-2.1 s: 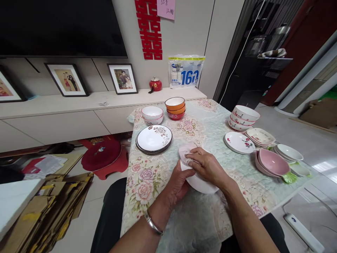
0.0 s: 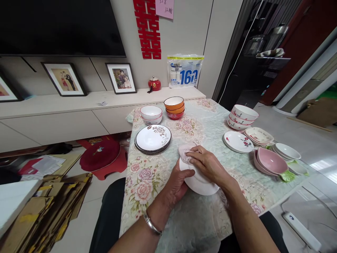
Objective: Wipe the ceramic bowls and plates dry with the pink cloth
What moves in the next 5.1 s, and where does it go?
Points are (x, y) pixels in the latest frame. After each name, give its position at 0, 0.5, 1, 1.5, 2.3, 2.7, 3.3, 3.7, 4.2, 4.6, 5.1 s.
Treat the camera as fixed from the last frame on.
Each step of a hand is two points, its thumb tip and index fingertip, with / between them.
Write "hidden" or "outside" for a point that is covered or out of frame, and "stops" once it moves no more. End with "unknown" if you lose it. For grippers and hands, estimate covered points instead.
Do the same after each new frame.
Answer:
pink cloth: (185, 152) (185, 152) (187, 150) (185, 151) (198, 147) (197, 147) (197, 149) (202, 157) (201, 158) (197, 155) (199, 169)
left hand: (197, 173)/(191, 152) (196, 173)/(191, 152) (198, 175)/(193, 154) (198, 175)/(194, 154) (198, 172)/(192, 153) (199, 175)/(194, 153) (191, 161)/(193, 153) (183, 156)/(190, 153) (188, 159)/(189, 152) stops
right hand: (193, 158)/(186, 154) (192, 160)/(185, 156) (194, 157)/(186, 153) (194, 159)/(185, 155) (202, 152)/(197, 149) (202, 153)/(196, 150) (199, 153)/(196, 150) (204, 167)/(201, 166) (204, 167)/(200, 166) (199, 163)/(196, 162) (200, 173)/(199, 171)

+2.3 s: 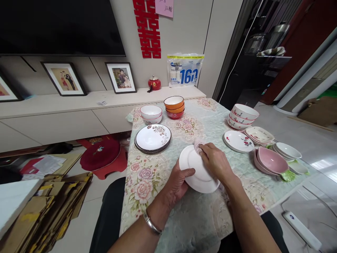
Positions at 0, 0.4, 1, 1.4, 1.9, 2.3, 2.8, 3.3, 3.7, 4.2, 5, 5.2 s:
pink cloth: (199, 147) (198, 147) (198, 148) (202, 157) (201, 157) (197, 155) (199, 168) (205, 152) (197, 155) (207, 162) (201, 168) (191, 156)
left hand: (198, 171)/(192, 152) (199, 175)/(194, 152) (191, 161)/(193, 153) (183, 156)/(190, 153) (188, 158)/(189, 151) (190, 159)/(190, 152) (190, 160)/(190, 152) (190, 159)/(189, 152) (190, 160)/(190, 152) (190, 160)/(191, 153) (190, 159)/(191, 153) (187, 158)/(190, 153)
right hand: (202, 152)/(198, 149) (202, 152)/(196, 149) (199, 152)/(196, 149) (204, 167)/(201, 165) (204, 166)/(200, 165) (199, 163)/(196, 162) (200, 173)/(199, 171) (206, 156)/(206, 156) (199, 160)/(198, 159) (211, 170)/(210, 170) (204, 172)/(205, 172) (194, 161)/(193, 160)

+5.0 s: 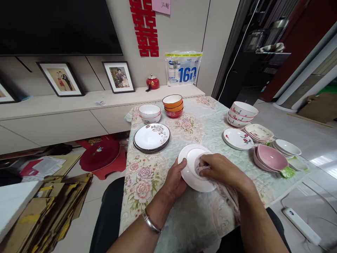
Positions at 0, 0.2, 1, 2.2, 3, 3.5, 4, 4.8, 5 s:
plain white plate: (199, 169) (198, 169) (198, 168) (194, 160) (212, 152) (201, 160) (201, 166) (198, 166) (201, 165)
pink cloth: (200, 166) (190, 155) (198, 150) (193, 154) (237, 173) (226, 168) (214, 147) (196, 146) (183, 153)
left hand: (188, 158)/(190, 151) (186, 156)/(189, 151) (184, 155)/(188, 151) (177, 152)/(188, 150) (181, 152)/(188, 150) (189, 160)/(187, 151) (191, 162)/(191, 156) (192, 172)/(189, 153) (191, 176)/(193, 156)
right hand: (203, 170)/(204, 170) (193, 159)/(192, 158) (198, 152)/(198, 151) (204, 168)/(189, 157) (223, 147)/(222, 139) (212, 149)/(216, 149) (220, 142)/(214, 137) (201, 156)/(198, 153) (194, 167)/(185, 159)

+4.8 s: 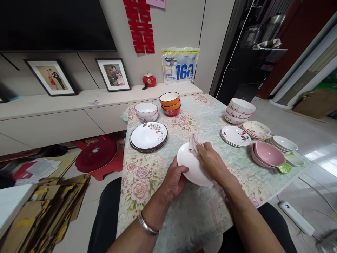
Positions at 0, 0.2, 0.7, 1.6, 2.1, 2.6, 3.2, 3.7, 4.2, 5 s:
plain white plate: (196, 164) (200, 163) (197, 164) (201, 171) (200, 165) (202, 179) (200, 166) (195, 165) (201, 173) (192, 161)
pink cloth: (194, 145) (181, 152) (193, 149) (194, 155) (204, 150) (194, 158) (206, 149) (203, 153) (201, 152) (205, 142)
left hand: (190, 171)/(187, 151) (189, 175)/(191, 155) (189, 177)/(190, 151) (191, 180)/(192, 152) (190, 176)/(187, 151) (195, 168)/(196, 161) (191, 163)/(193, 154) (188, 159)/(188, 156) (194, 166)/(196, 159) (184, 158)/(182, 152)
right hand: (199, 154)/(196, 151) (192, 165)/(183, 158) (197, 154)/(198, 153) (200, 148)/(195, 140) (210, 145)/(207, 144) (199, 149)/(194, 145) (209, 144)/(207, 142) (206, 146)/(208, 151) (205, 147)/(204, 148) (207, 144)/(209, 147)

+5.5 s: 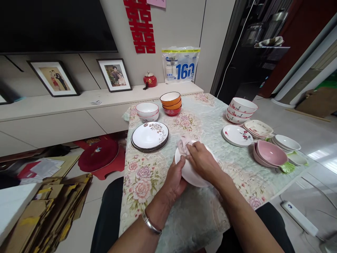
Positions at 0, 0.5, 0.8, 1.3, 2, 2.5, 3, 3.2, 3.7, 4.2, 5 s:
plain white plate: (195, 165) (198, 167) (197, 165) (199, 165) (195, 162) (194, 159) (193, 160) (194, 159) (191, 154) (198, 139) (208, 120)
pink cloth: (185, 146) (190, 146) (191, 168) (186, 167) (211, 177) (197, 180) (213, 157) (222, 173) (205, 153) stops
left hand: (186, 155)/(186, 150) (182, 152)/(190, 150) (175, 150)/(195, 150) (176, 150)/(193, 150) (177, 151)/(189, 150) (176, 151)/(190, 150) (177, 153)/(181, 150) (174, 152)/(182, 149) (173, 150)/(179, 146) (180, 149)/(189, 146) (195, 157)/(195, 152)
right hand: (191, 153)/(189, 149) (197, 151)/(192, 143) (197, 167)/(189, 164) (192, 168)/(185, 170) (208, 155)/(207, 155) (197, 175)/(189, 177) (215, 147)/(210, 143) (214, 145)/(210, 142) (209, 143)/(208, 151) (211, 139)/(211, 142) (211, 125)/(213, 124)

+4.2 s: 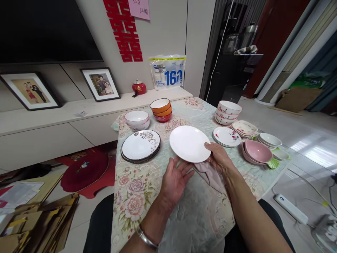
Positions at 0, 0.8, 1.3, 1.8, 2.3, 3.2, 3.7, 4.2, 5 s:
plain white plate: (190, 144) (199, 125) stops
left hand: (173, 156)/(182, 152) (188, 163)/(189, 157) (189, 164)/(189, 157) (190, 164)/(189, 159) (190, 164)/(190, 159) (191, 164)/(190, 160) (192, 166)/(191, 160) (192, 166)/(192, 160) (192, 171)/(192, 159)
right hand: (202, 143)/(203, 146) (202, 128)/(204, 128) (202, 127)/(204, 127) (204, 132)/(206, 131) unknown

